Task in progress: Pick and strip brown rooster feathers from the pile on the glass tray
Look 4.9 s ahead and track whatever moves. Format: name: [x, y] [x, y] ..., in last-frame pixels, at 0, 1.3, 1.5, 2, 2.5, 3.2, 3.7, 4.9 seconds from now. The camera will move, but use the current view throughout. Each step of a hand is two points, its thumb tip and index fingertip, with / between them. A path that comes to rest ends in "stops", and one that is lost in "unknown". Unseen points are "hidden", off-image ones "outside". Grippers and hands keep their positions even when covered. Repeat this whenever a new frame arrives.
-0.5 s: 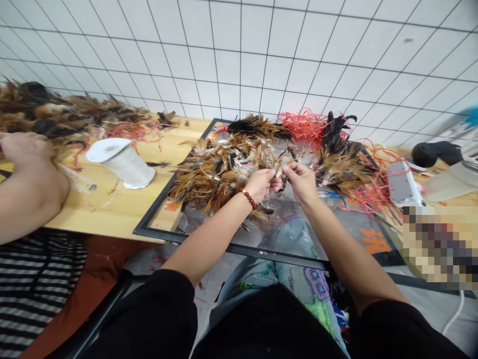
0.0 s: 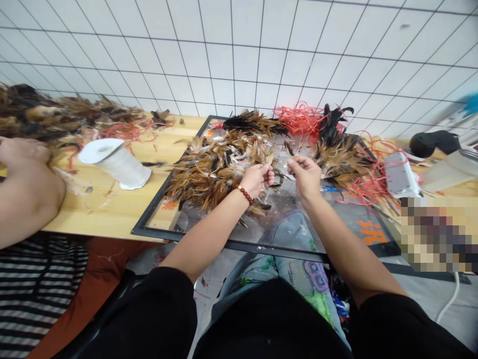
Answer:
small bunch of brown feathers: [267, 161] [277, 162] [263, 152] [255, 151] [260, 154] [262, 154] [263, 154] [282, 171]
thin brown feather with pale base: hidden hidden hidden [272, 162] [272, 162] [282, 172] [281, 171] hidden
left hand: [269, 165]/[272, 169] [282, 172]/[281, 178] [266, 160]/[267, 164] [257, 160]/[261, 163] [264, 164]/[267, 167] [265, 165]/[268, 168] [268, 167]/[271, 170] [282, 183]/[283, 189]
right hand: [287, 160]/[290, 161] [287, 161]/[289, 163] [298, 149]/[299, 152] [281, 155]/[284, 159] [304, 179]/[298, 174] [296, 181]/[294, 182] [289, 182]/[286, 185] [287, 182]/[285, 183]

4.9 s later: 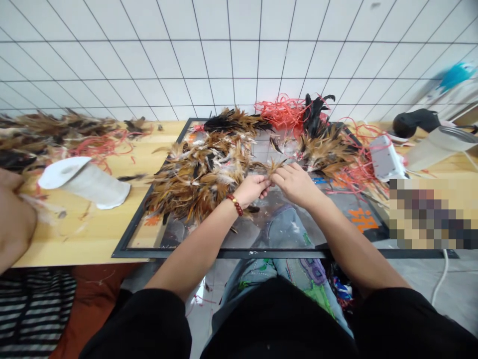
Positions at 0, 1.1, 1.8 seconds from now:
left hand: [270, 182]/[271, 188] [281, 187]/[276, 191] [269, 174]/[269, 178]
right hand: [274, 180]/[273, 182] [271, 177]/[276, 182] [269, 181]/[274, 155]

